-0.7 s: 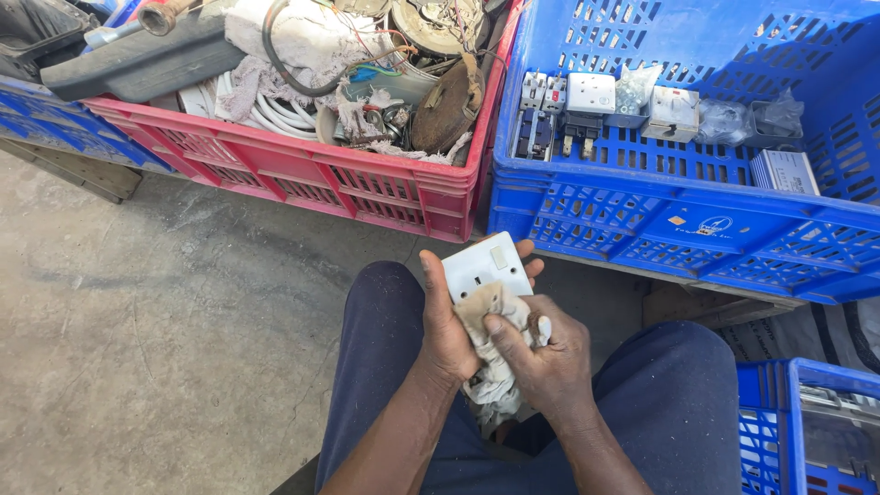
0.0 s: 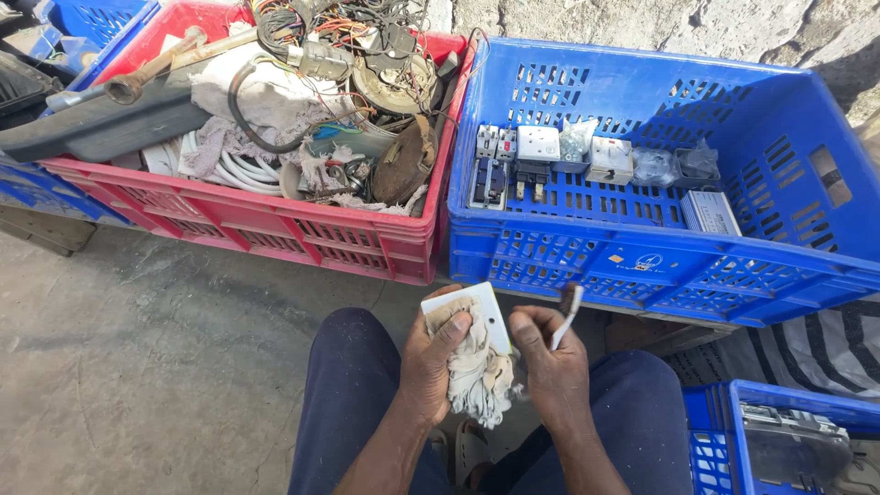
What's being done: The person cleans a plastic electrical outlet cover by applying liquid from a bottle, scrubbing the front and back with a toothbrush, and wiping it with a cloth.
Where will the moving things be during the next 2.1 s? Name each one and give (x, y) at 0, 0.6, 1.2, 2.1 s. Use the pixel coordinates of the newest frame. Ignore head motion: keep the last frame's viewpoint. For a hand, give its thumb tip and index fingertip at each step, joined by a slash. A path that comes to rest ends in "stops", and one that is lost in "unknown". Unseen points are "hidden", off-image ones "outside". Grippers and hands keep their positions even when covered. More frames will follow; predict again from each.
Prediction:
white plastic outlet cover: (467, 316) (494, 300) (512, 136) (503, 156)
dirty off-white cloth: (477, 371) (476, 372) (485, 342) (483, 329)
white toothbrush: (565, 320) (551, 325) (548, 96) (509, 110)
left hand: (467, 322)/(460, 295) (450, 303)/(495, 312) (471, 299)/(483, 297) (467, 294)/(477, 294)
right hand: (522, 322)/(514, 325) (511, 316)/(513, 303) (535, 136)/(536, 144) (509, 149)/(530, 153)

